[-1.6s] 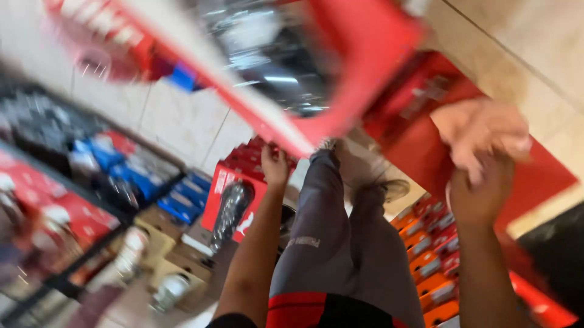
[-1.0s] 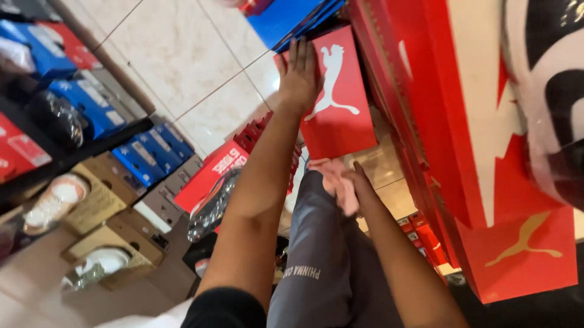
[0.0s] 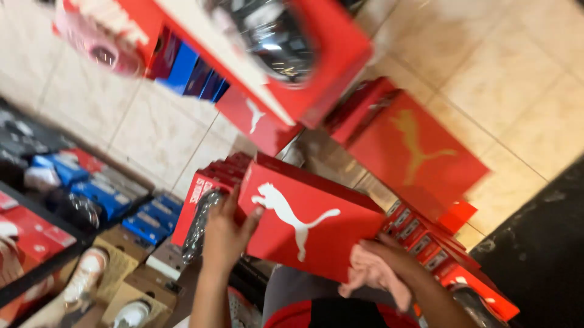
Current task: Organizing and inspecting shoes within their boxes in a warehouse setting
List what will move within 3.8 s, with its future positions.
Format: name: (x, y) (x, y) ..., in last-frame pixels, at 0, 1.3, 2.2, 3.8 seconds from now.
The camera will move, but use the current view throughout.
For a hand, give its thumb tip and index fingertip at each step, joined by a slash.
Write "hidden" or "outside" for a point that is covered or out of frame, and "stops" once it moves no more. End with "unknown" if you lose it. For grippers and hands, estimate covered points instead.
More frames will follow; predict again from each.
pink cloth: (374, 275) (408, 160) (471, 163) (363, 200)
red Puma shoebox with white logo: (308, 221) (440, 174) (436, 171) (483, 169)
left hand: (262, 209)/(238, 187) (398, 127)/(389, 111) (403, 124)/(382, 111) (401, 150)/(399, 119)
right hand: (358, 237)/(373, 225) (387, 168)/(396, 153) (471, 147)/(483, 141) (340, 199)/(327, 193)

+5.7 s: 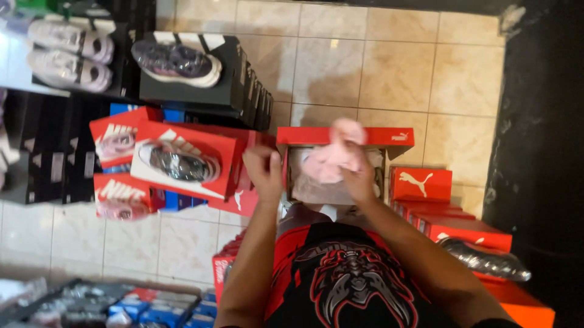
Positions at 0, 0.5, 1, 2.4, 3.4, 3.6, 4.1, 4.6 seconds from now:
pink cloth: (334, 153) (295, 123) (294, 149) (510, 211) (463, 215) (467, 209) (471, 209) (395, 190)
red Puma shoebox with white logo: (341, 167) (338, 148) (342, 151) (456, 168) (432, 190) (436, 187) (432, 181) (432, 181)
left hand: (284, 155)/(275, 145) (287, 89)/(299, 92) (290, 101)/(301, 100) (426, 161)/(407, 148) (410, 185)/(398, 185) (413, 185)/(400, 181) (409, 169)/(398, 169) (385, 190)/(390, 183)
right hand: (335, 162)/(349, 144) (293, 116)/(291, 116) (303, 150)/(303, 143) (505, 191)/(504, 190) (455, 200)/(459, 200) (459, 193)/(464, 195) (473, 191)/(475, 191) (388, 195)/(394, 182)

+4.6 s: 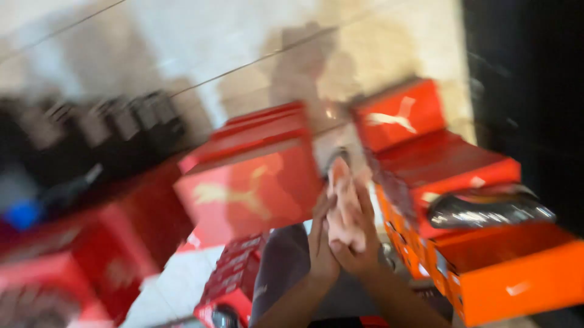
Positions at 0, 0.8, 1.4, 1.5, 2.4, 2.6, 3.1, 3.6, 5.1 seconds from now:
pink cloth: (345, 210) (258, 226) (236, 231) (243, 231) (384, 261) (369, 206) (289, 172) (291, 128) (303, 242)
red Puma shoebox with white logo: (193, 241) (179, 232) (201, 222) (203, 223) (276, 288) (268, 224) (250, 203) (245, 207) (260, 190)
left hand: (328, 222)/(334, 201) (191, 234)/(179, 235) (200, 220)/(188, 225) (199, 223)/(189, 226) (221, 327)/(199, 320) (208, 261)/(188, 256) (198, 213)/(194, 198) (203, 216)/(200, 200) (196, 201)/(195, 191)
right hand: (338, 219)/(341, 192) (244, 217)/(244, 212) (226, 222)/(226, 221) (230, 220)/(231, 218) (352, 246)/(351, 241) (336, 198)/(336, 193) (270, 199)/(250, 173) (263, 151)/(267, 131) (342, 212)/(340, 209)

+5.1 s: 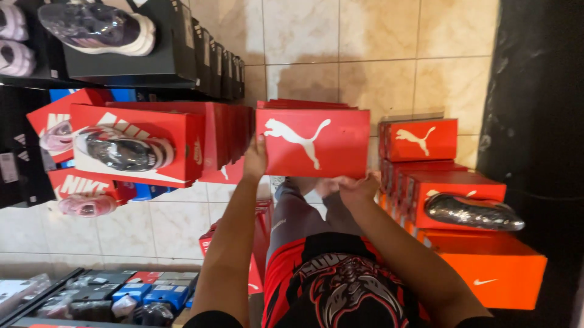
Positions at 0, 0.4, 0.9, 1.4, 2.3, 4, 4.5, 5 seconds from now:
pink cloth: (336, 186) (288, 177) (268, 207) (272, 141) (243, 139) (239, 205) (248, 178) (314, 184)
red Puma shoebox with white logo: (312, 142) (313, 137) (297, 139) (314, 141) (312, 124) (308, 143) (303, 148) (391, 147)
left hand: (261, 134)/(257, 131) (263, 133)/(260, 125) (268, 200)/(274, 184) (263, 123)/(265, 118) (229, 139)/(221, 127) (216, 181)/(234, 186) (260, 157)/(250, 146) (332, 159)/(322, 141)
right hand: (377, 164)/(370, 172) (303, 167)/(298, 162) (266, 186)/(259, 193) (319, 168)/(332, 130) (392, 63)/(387, 42) (401, 136)/(390, 124) (332, 148)/(356, 144) (423, 152)/(438, 144)

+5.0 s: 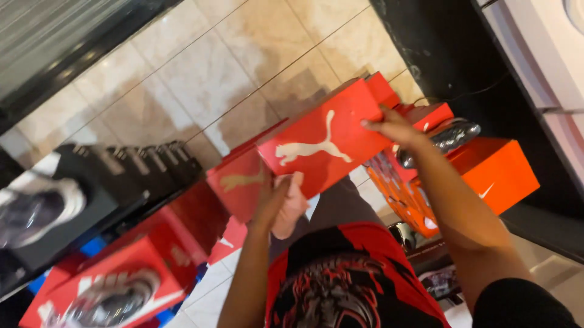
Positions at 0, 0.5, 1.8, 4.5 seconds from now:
pink cloth: (290, 206) (362, 126) (351, 107) (248, 228)
red Puma shoebox with white logo: (324, 138) (379, 84) (363, 86) hidden
left hand: (289, 178)/(275, 166) (363, 101)/(355, 111) (338, 104)/(338, 106) (224, 236)/(221, 236)
right hand: (352, 125)/(362, 108) (399, 77)/(403, 68) (377, 74)/(377, 64) (243, 226)/(243, 231)

